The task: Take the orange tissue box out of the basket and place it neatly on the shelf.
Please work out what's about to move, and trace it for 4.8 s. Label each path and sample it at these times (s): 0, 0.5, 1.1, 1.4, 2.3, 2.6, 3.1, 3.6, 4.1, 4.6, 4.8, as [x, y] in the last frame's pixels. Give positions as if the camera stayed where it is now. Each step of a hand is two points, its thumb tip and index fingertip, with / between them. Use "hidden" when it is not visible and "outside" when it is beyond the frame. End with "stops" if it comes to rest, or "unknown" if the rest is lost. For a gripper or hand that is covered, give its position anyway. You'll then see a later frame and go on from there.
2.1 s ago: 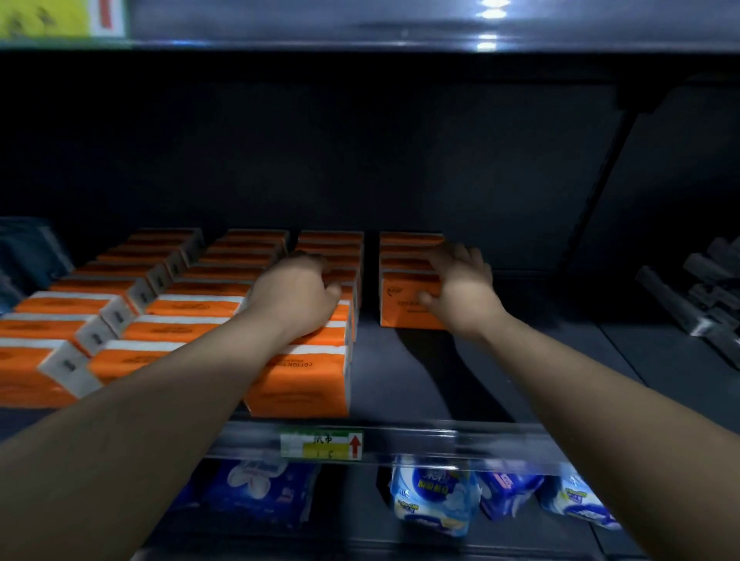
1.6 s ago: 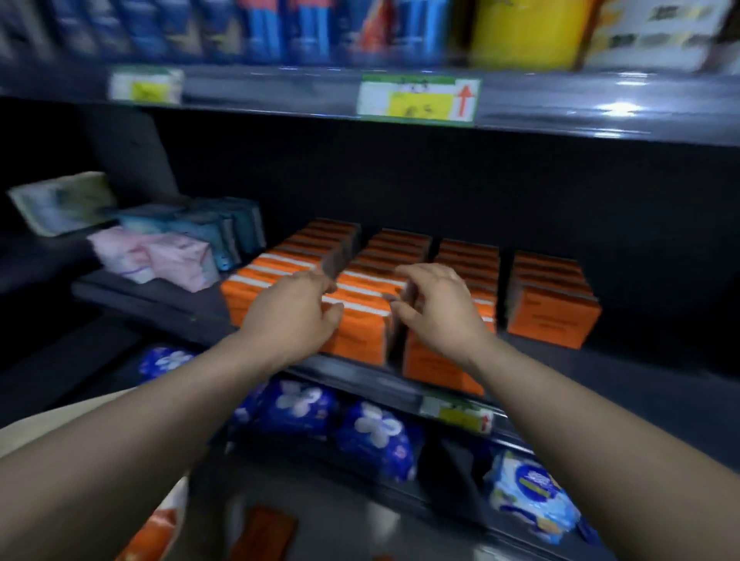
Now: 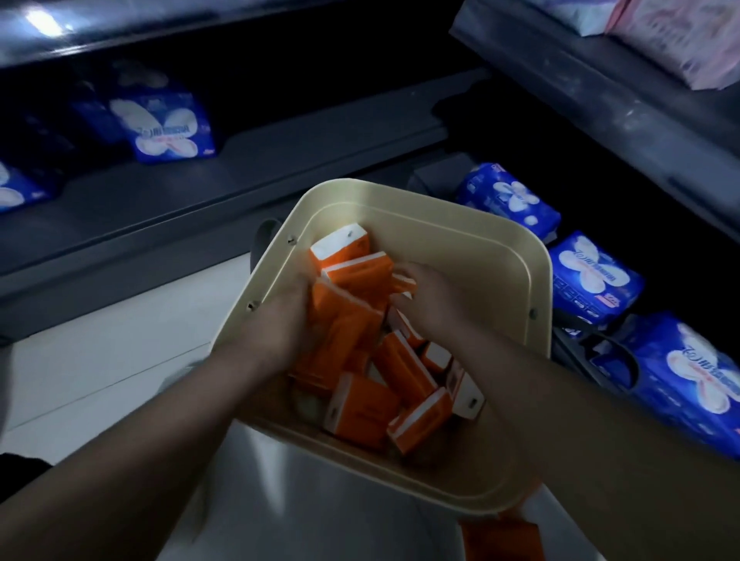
orange tissue pack: [341, 312] [278, 251] [356, 195] outside hidden hidden hidden hidden hidden hidden hidden
orange tissue pack: [362, 278] [349, 294] [516, 226] hidden hidden hidden hidden hidden hidden hidden hidden
left hand: [324, 320]/[310, 290] [275, 238]/[246, 203] [343, 150]/[306, 129] outside unknown
right hand: [391, 292]/[389, 267] [364, 292]/[358, 263] [524, 219]/[531, 236] unknown

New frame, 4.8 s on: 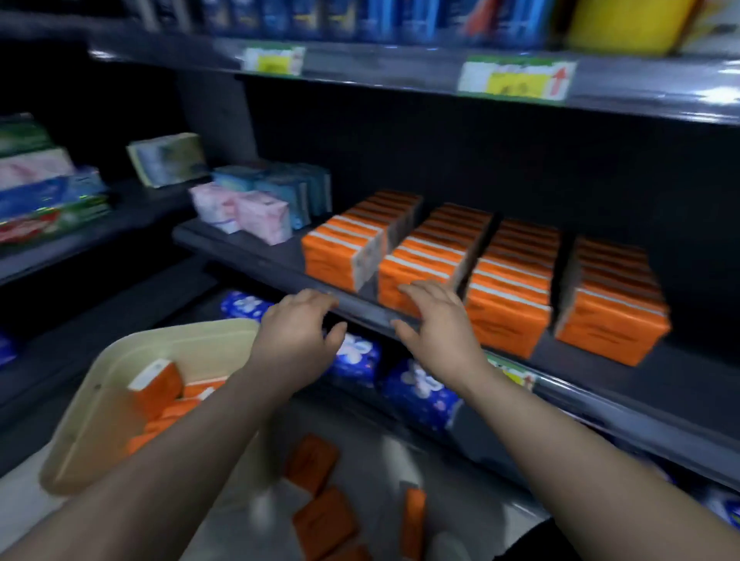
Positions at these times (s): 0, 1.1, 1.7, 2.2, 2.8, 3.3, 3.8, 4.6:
orange tissue pack: [153, 462] [153, 462] [157, 437] [159, 417] [146, 416] [125, 396] [181, 322] [449, 255]
orange tissue pack: [252, 420] [252, 420] [252, 420] [252, 420] [242, 412] [232, 405] [272, 309] [600, 266]
left hand: [343, 324]/[336, 306] [145, 429]/[147, 408] unknown
right hand: [394, 324]/[399, 290] [188, 393]/[191, 378] [209, 392]/[209, 377] [220, 408]/[221, 378] [232, 421]/[233, 403] [227, 404]/[219, 384] [261, 319]/[283, 293] [604, 260]/[614, 263]

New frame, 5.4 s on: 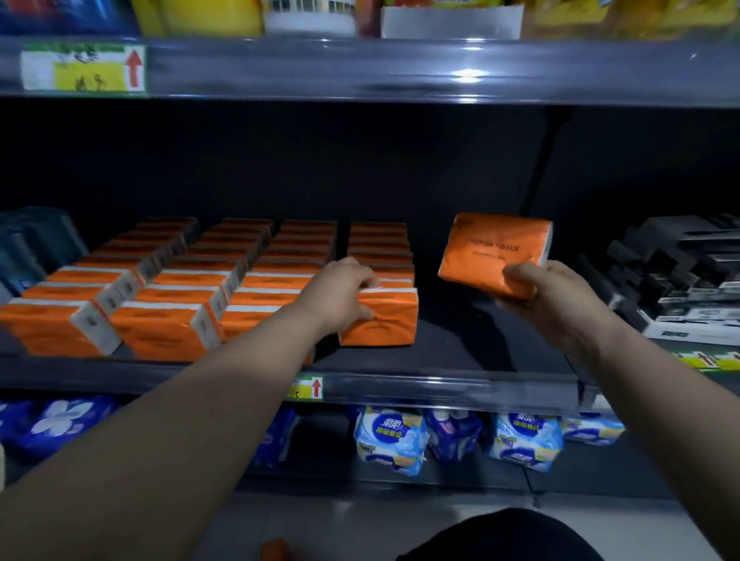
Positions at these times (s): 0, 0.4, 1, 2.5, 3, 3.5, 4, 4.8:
orange tissue pack: [495, 256] [468, 294] [376, 334] [369, 343] stops
left hand: [373, 317]/[376, 285] [372, 306]/[364, 277] [311, 301]/[312, 284] outside/[11, 355] outside outside outside outside
right hand: [503, 269]/[505, 268] [481, 320]/[476, 293] [395, 358]/[407, 333] [103, 357]/[115, 296] outside outside outside outside

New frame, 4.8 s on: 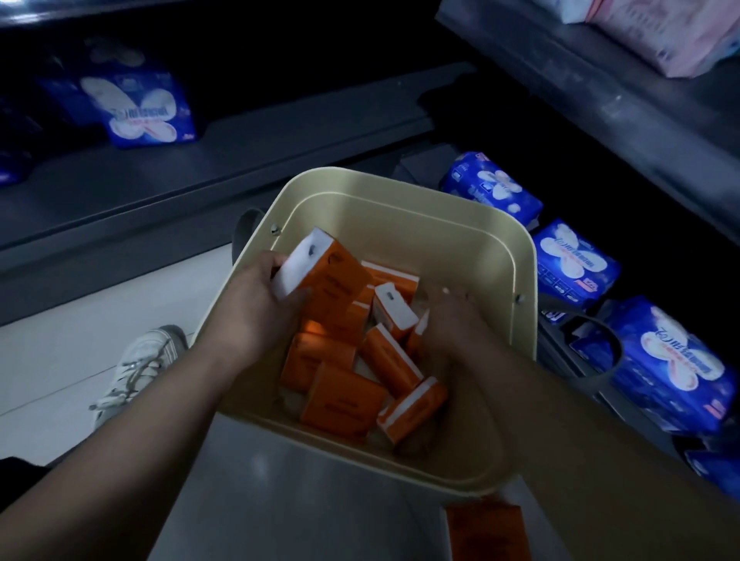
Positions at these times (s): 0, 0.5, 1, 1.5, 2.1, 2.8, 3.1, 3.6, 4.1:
orange tissue pack: [323, 275] [370, 127] hidden hidden hidden hidden hidden hidden hidden
orange tissue pack: [420, 333] [577, 239] hidden hidden hidden hidden hidden hidden hidden
left hand: [308, 281]/[295, 263] [338, 141]/[303, 106] unknown
right hand: [415, 335]/[426, 286] [624, 317]/[598, 230] unknown

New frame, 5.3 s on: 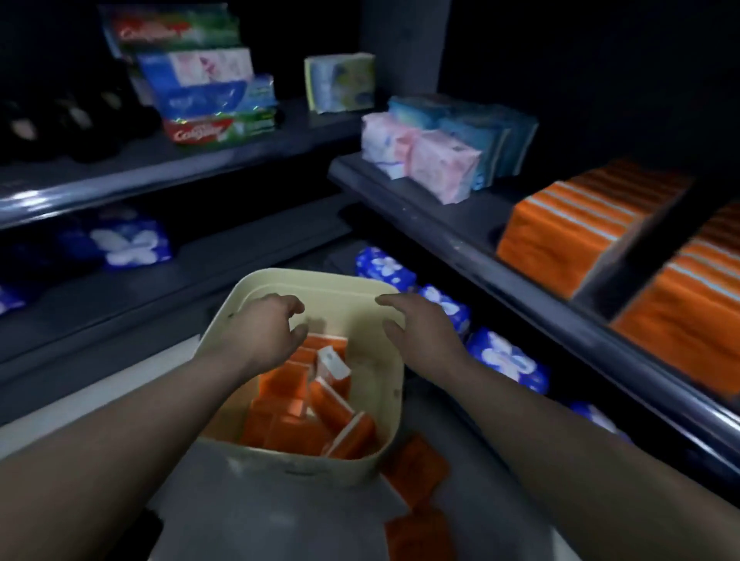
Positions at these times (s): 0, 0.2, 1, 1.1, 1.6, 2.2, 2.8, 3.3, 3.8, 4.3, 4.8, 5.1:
orange tissue pack: [302, 355] [302, 355] [283, 347] [279, 344] [249, 331] [284, 247] outside hidden outside outside outside hidden
orange tissue pack: [333, 369] [333, 369] [333, 369] [328, 370] [325, 360] [394, 277] outside outside outside outside outside outside
left hand: [307, 325]/[302, 307] [268, 358]/[268, 342] [273, 365]/[270, 356] [264, 357]/[258, 344] [239, 336]/[233, 325] [266, 249]/[257, 240] outside unknown
right hand: [388, 323]/[377, 300] [352, 347]/[346, 340] [337, 355]/[340, 350] [331, 359]/[338, 350] [331, 351]/[330, 341] [437, 269]/[414, 267] outside unknown

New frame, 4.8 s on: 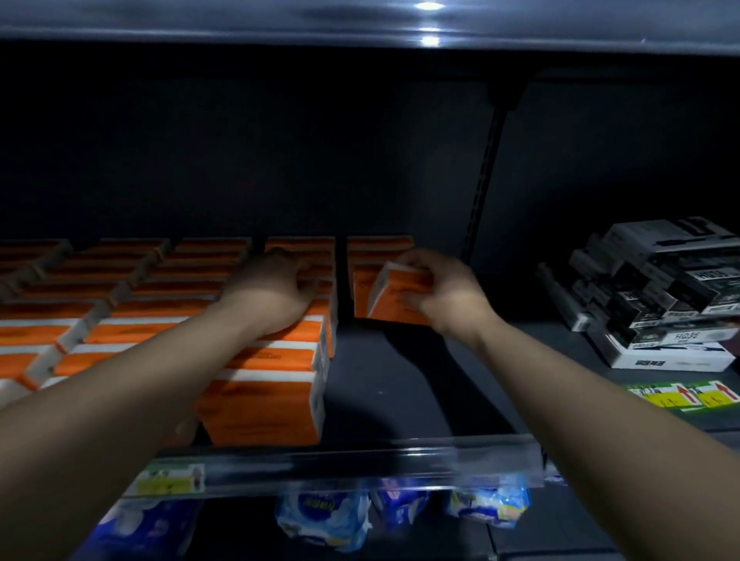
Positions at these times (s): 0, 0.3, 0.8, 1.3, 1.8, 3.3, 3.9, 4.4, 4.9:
orange tissue pack: [401, 294] [387, 305] [430, 295] stops
left hand: [319, 276]/[314, 262] [300, 291]/[294, 275] [243, 291]/[239, 275] outside outside outside outside unknown
right hand: [399, 296]/[390, 262] [377, 299]/[368, 270] [310, 285]/[308, 250] outside outside outside outside outside outside

